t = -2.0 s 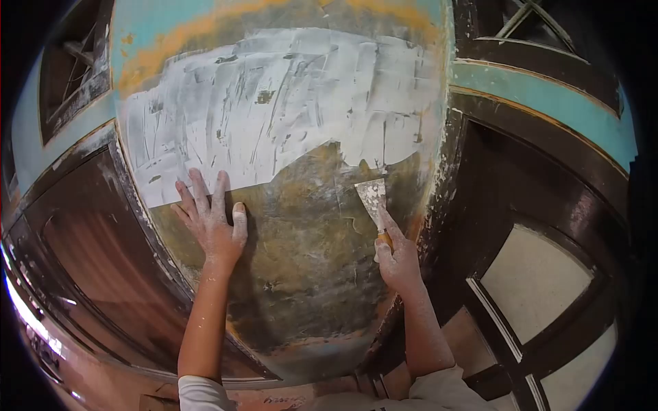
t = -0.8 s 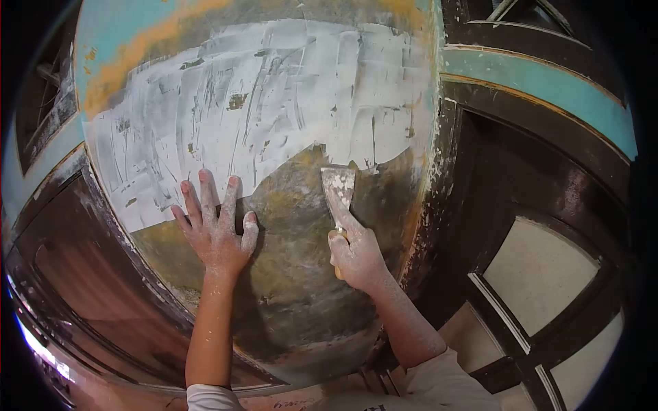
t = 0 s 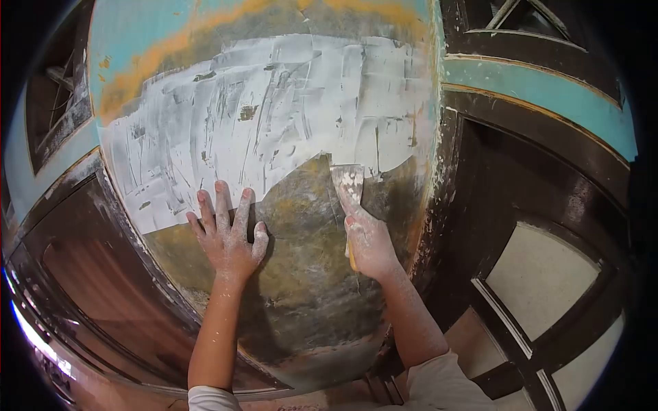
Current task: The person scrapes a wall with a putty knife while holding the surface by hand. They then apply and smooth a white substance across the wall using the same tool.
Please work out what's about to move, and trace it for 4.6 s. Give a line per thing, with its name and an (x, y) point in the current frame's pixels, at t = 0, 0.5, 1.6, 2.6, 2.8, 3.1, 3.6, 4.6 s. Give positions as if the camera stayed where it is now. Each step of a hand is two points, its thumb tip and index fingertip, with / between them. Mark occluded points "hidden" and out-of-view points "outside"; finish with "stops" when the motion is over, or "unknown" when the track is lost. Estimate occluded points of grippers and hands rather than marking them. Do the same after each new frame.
putty knife with yellow handle: (351, 208) (353, 199) (358, 209) (376, 220) (376, 204) (376, 202) (374, 205) (392, 207)
left hand: (254, 225)/(244, 190) (255, 226)/(245, 190) (254, 228)/(246, 192) (265, 238)/(252, 206) unknown
right hand: (350, 221)/(342, 187) (353, 212)/(343, 180) (359, 221)/(350, 195) (373, 235)/(376, 202) (374, 222)/(377, 188) (373, 220)/(376, 185) (372, 217)/(376, 186) (391, 218)/(392, 195)

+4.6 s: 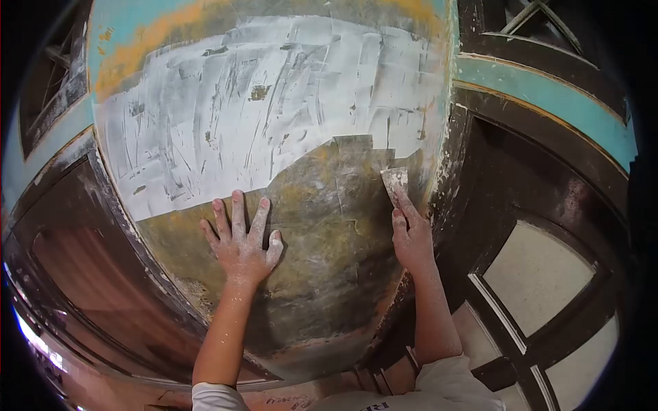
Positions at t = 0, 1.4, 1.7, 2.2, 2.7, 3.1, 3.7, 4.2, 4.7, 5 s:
putty knife with yellow handle: (398, 199) (227, 244) (237, 240) (211, 258) (200, 250) (212, 255) (216, 251) (184, 257) (183, 257) (176, 254)
left hand: (269, 233)/(263, 199) (243, 282)/(212, 249) (252, 275)/(222, 243) (229, 285)/(199, 259) (215, 280)/(185, 247) (226, 289)/(198, 257) (232, 284)/(200, 254) (200, 285)/(171, 257) (199, 286)/(170, 258) (192, 284)/(164, 255)
right hand: (397, 211)/(398, 187) (369, 107)/(369, 66) (360, 106)/(360, 68) (364, 117)/(363, 82) (315, 124)/(319, 84) (315, 123)/(318, 84) (318, 128)/(321, 89) (321, 128)/(321, 92) (232, 138)/(217, 97) (228, 141)/(214, 99)

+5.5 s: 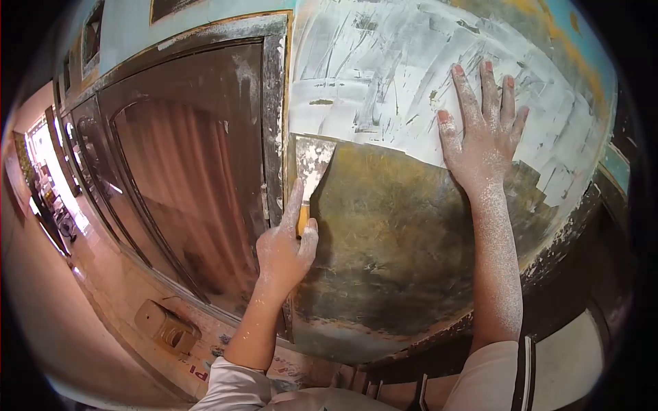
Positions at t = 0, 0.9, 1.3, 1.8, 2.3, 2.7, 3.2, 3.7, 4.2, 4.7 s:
putty knife with yellow handle: (308, 187) (295, 183) (293, 179) (304, 196) (309, 195) (309, 191) (308, 190) (314, 170) (326, 147) (299, 57)
left hand: (310, 224)/(294, 181) (292, 217)/(281, 175) (292, 216)/(279, 174) (310, 233)/(293, 193) (307, 233)/(296, 191) (311, 230)/(295, 185) (303, 227)/(293, 184) (314, 209)/(299, 162) (329, 184)/(307, 138) (299, 97)/(284, 55)

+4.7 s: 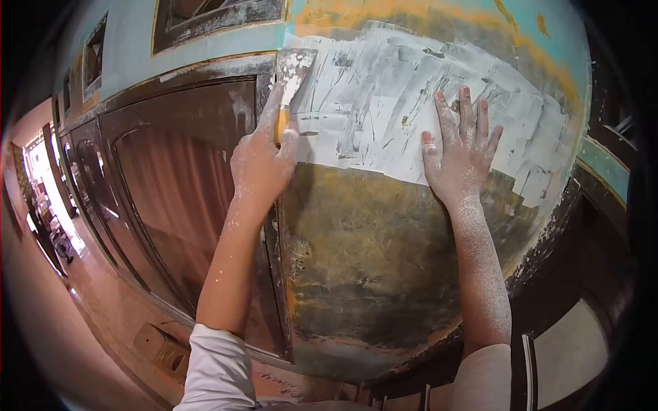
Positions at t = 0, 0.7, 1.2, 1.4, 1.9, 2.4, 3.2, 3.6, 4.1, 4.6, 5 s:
putty knife with yellow handle: (288, 95) (292, 73) (321, 107) (313, 77) (331, 133) (336, 104) (383, 119) (417, 147) (480, 176) (506, 178) (497, 193)
left hand: (288, 130)/(275, 92) (298, 103)/(280, 63) (326, 144)/(308, 97) (318, 121)/(297, 76) (328, 172)/(313, 125) (338, 142)/(319, 92) (386, 156)/(365, 98) (418, 185)/(401, 135) (477, 218)/(464, 164) (422, 138)/(441, 97) (420, 140)/(439, 99)

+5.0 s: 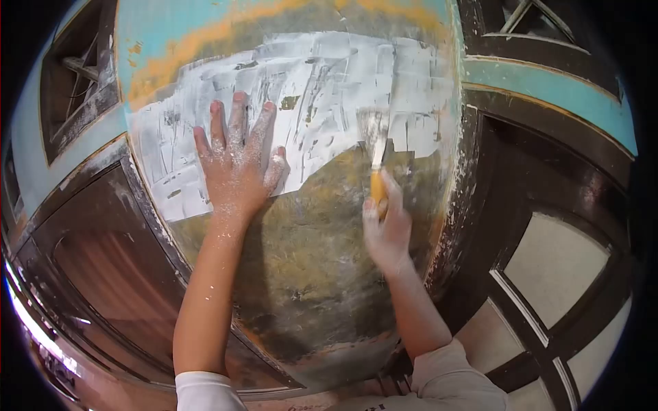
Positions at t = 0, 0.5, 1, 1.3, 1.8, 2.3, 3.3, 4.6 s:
putty knife with yellow handle: (376, 161) (367, 158) (348, 177) (313, 184) (299, 192) (301, 193) (294, 207) (295, 205)
left hand: (270, 151)/(268, 106) (268, 148)/(268, 106) (259, 149)/(265, 106) (218, 179)/(215, 139) stops
right hand: (365, 202)/(384, 171) (360, 203)/(378, 170) (346, 214)/(360, 181) (320, 227)/(326, 192) (303, 234)/(309, 198) (301, 237)/(310, 205) (304, 236)/(307, 227) (303, 231)/(294, 246)

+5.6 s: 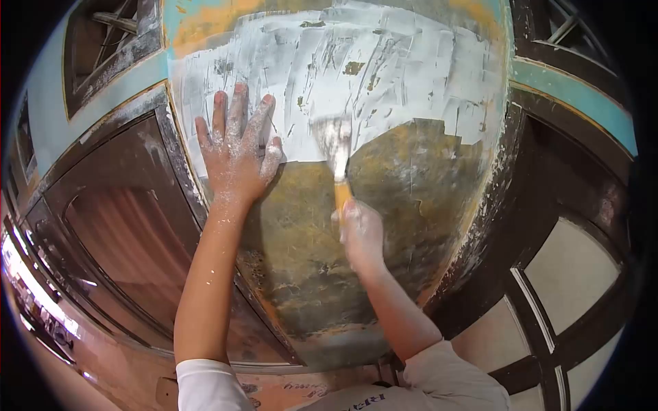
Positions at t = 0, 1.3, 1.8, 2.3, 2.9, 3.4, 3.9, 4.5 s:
putty knife with yellow handle: (339, 172) (347, 163) (336, 174) (341, 144) (332, 176) (340, 164) (383, 211) (440, 227)
right hand: (346, 196)/(335, 218) (356, 190)/(342, 210) (342, 200)/(327, 219) (351, 174)/(333, 192) (340, 202)/(327, 221) (353, 191)/(335, 205) (381, 236)/(392, 212) (430, 240)/(445, 217)

